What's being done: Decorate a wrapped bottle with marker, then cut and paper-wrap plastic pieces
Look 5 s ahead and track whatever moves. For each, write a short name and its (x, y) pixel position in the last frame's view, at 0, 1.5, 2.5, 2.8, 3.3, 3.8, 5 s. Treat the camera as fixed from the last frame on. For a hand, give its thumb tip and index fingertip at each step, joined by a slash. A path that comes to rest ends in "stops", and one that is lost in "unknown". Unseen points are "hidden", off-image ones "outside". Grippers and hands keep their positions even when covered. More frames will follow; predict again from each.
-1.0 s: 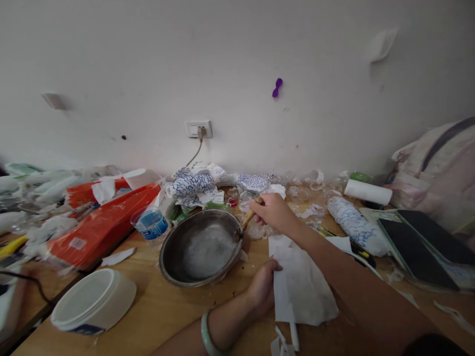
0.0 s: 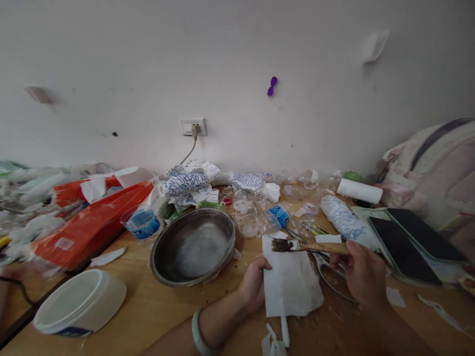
wooden-handled brush: (308, 247) (310, 220) (230, 242) stops
left hand: (272, 269)/(275, 255) (270, 269)/(275, 257) (279, 276)/(282, 260) (281, 275)/(284, 260) (287, 271)/(285, 257) (286, 263)/(283, 257) (283, 260)/(280, 252)
right hand: (342, 238)/(337, 259) (342, 211)/(338, 227) (307, 249)/(302, 239) (289, 254)/(291, 246) (286, 255)/(288, 259) (297, 243)/(295, 241) (301, 253)/(301, 249)

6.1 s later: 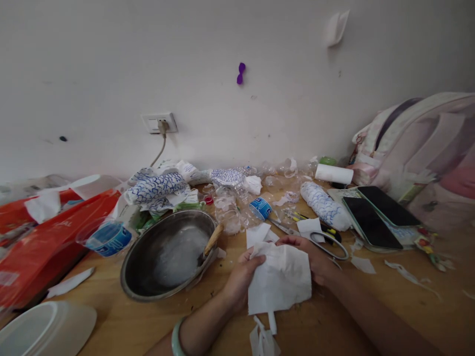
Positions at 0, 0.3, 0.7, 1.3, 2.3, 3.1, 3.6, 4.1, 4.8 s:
white tissue paper piece: (279, 277) (278, 277) (276, 277) (275, 280) (273, 281) (274, 281) (273, 283) (272, 285) (274, 290)
left hand: (271, 259)/(271, 251) (270, 257)/(269, 250) (267, 255)/(266, 247) (270, 256)/(268, 241) (269, 257)/(266, 248) (273, 257)/(269, 250) (271, 256)/(267, 250) (269, 258)/(267, 253) (272, 258)/(268, 254)

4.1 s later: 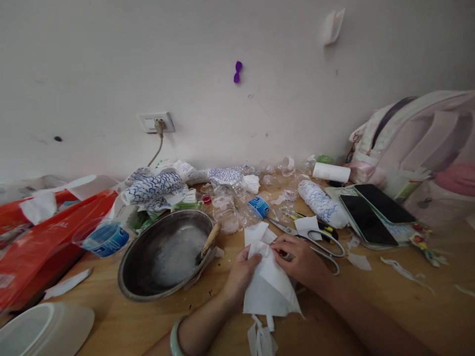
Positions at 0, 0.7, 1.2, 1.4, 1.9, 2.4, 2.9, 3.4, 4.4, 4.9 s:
white tissue paper piece: (269, 283) (271, 288) (270, 288) (271, 288) (274, 289) (274, 289) (275, 289) (274, 284) (277, 277) (280, 265)
left hand: (266, 256)/(264, 252) (269, 257)/(265, 253) (266, 255)/(260, 253) (263, 252)/(264, 254) (270, 257)/(264, 253) (274, 259)/(267, 254) (275, 258)/(268, 255) (272, 255)/(262, 252) (279, 267)/(265, 250) (262, 247)/(260, 249)

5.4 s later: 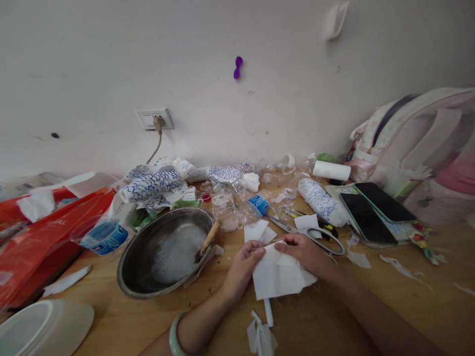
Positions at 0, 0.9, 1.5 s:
white tissue paper piece: (281, 271) (282, 263) (257, 241)
left hand: (266, 248)/(264, 252) (273, 255)/(274, 252) (270, 254)/(266, 245)

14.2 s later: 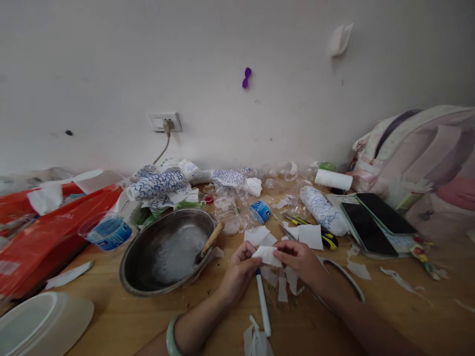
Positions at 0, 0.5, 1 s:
left hand: (266, 260)/(256, 259) (271, 257)/(269, 257) (273, 261)/(270, 258)

